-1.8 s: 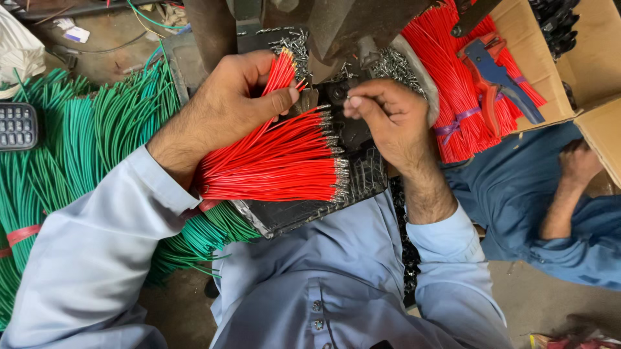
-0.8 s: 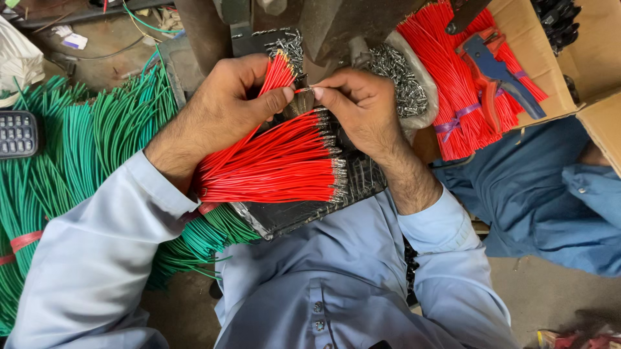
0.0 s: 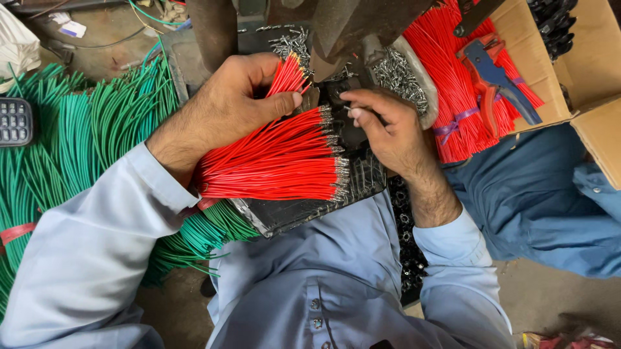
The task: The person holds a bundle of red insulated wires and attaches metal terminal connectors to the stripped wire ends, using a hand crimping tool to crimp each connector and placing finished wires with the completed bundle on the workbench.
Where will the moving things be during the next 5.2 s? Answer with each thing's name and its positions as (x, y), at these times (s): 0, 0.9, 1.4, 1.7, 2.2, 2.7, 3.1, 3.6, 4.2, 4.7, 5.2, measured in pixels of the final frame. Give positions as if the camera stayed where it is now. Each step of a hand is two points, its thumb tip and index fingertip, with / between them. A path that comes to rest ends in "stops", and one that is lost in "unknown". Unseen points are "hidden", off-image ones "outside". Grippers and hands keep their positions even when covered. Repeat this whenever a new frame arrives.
small metal terminal: (347, 109) (320, 86) (314, 88) (313, 87) (314, 86) (312, 87) (312, 86) (313, 85) (313, 85) (313, 84) (319, 84)
right hand: (358, 114)/(348, 98) (331, 88)/(328, 75) (323, 88)/(319, 83) (321, 88)/(320, 85) (321, 89)/(322, 86) (322, 92)/(321, 87) (323, 92)/(322, 84) (325, 92)/(323, 85) (325, 93)/(324, 85) (326, 92)/(324, 84) (328, 86)/(326, 84)

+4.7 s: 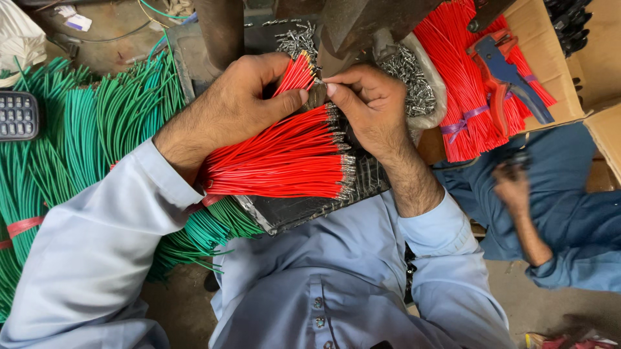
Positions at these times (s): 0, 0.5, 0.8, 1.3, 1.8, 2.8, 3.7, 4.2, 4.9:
small metal terminal: hidden hidden hidden hidden hidden (356, 127) (321, 84) (319, 84) hidden
left hand: (305, 98)/(305, 91) (304, 92)/(304, 86) (303, 85)/(301, 81) (302, 89)/(303, 81) (305, 108)/(306, 86) (300, 95)/(301, 92) (296, 90)/(297, 86) (299, 91)/(302, 84) (303, 97)/(301, 90)
right hand: (332, 88)/(330, 80) (334, 83)/(332, 80) (331, 82)/(331, 82) (329, 84)/(329, 82) (357, 94)/(354, 88) (371, 131)/(371, 124) (331, 85)/(331, 83) (332, 95)/(330, 85) (364, 119)/(369, 106)

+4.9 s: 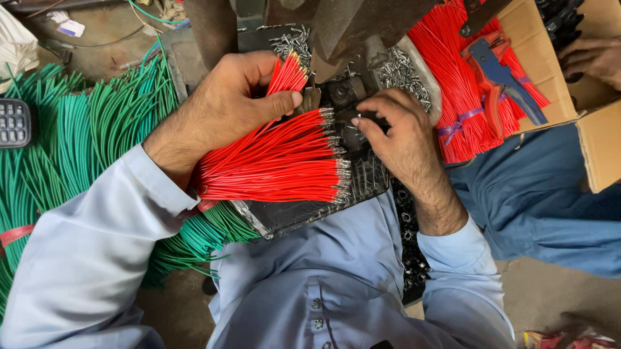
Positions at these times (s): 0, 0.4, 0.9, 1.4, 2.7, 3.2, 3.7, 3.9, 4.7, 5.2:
small metal terminal: (358, 116) (345, 103) (327, 85) (318, 87) (319, 82) stops
right hand: (360, 121)/(364, 108) (365, 112)/(365, 112) (336, 89)/(331, 84) (327, 90)/(325, 85) (330, 90)/(329, 81) stops

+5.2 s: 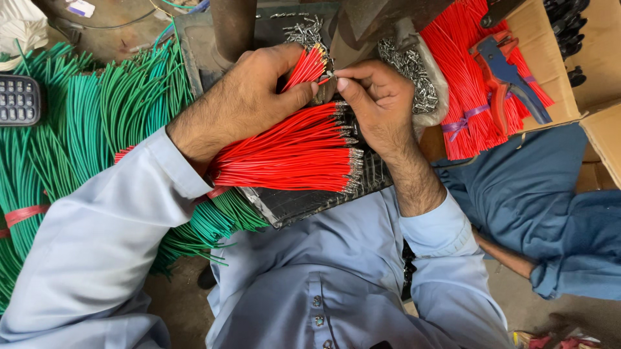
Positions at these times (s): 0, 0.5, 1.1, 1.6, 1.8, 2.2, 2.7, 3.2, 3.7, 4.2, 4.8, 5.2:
left hand: (313, 88)/(306, 76) (313, 89)/(310, 74) (311, 83)/(307, 76) (304, 81)/(303, 76) (307, 84)/(304, 76) (307, 83)/(302, 77) (313, 92)/(308, 85) (311, 94)/(309, 86) (307, 89)/(302, 86) (306, 87)/(302, 91) (306, 86)/(306, 84) (307, 85)/(305, 84)
right hand: (342, 81)/(341, 73) (341, 82)/(340, 73) (342, 79)/(340, 72) (339, 77)/(337, 74) (337, 78)/(337, 76) (337, 78)/(335, 75) (360, 128)/(360, 116) (352, 133)/(354, 125) (354, 131)/(355, 125) (357, 127)/(358, 120) (367, 114)/(367, 110) (365, 76)/(356, 73)

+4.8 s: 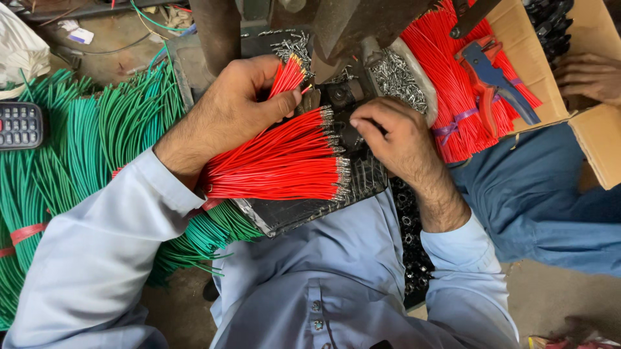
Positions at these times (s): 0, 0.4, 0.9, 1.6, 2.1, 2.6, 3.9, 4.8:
right hand: (358, 122)/(358, 118) (355, 85)/(346, 82) (353, 123)/(352, 113) (338, 93)/(333, 81) (322, 92)/(323, 89) (325, 92)/(327, 91) (352, 87)/(349, 80) (323, 89)/(323, 88)

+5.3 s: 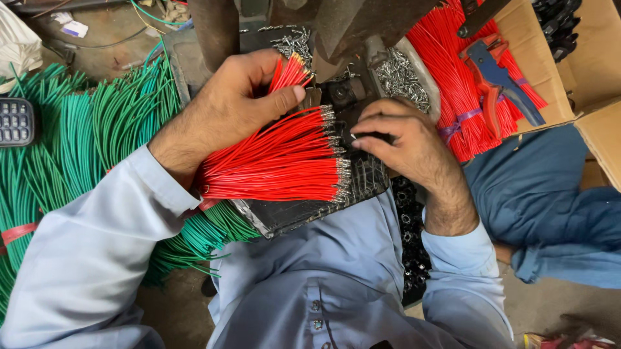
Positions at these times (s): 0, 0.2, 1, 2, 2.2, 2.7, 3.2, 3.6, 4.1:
bundle of red wires: (263, 155) (263, 155) (262, 156) (264, 162) (260, 179) (261, 212) (257, 177) stops
small metal terminal: (353, 137) (347, 127) (319, 87) hidden hidden hidden hidden hidden hidden
left hand: (302, 94)/(298, 91) (299, 95)/(296, 92) (296, 95)/(293, 93) (305, 113)/(299, 105) (309, 155)/(305, 140) (311, 193)/(319, 177) (300, 103)/(294, 100) (292, 98)/(292, 89) (293, 97)/(291, 93)
right hand: (360, 145)/(359, 131) (355, 129)/(353, 122) (332, 95)/(330, 85) (355, 105)/(356, 89) (361, 110)/(360, 98) (334, 132)/(331, 122) (351, 101)/(343, 94) (334, 91)/(330, 86) (325, 91)/(324, 88)

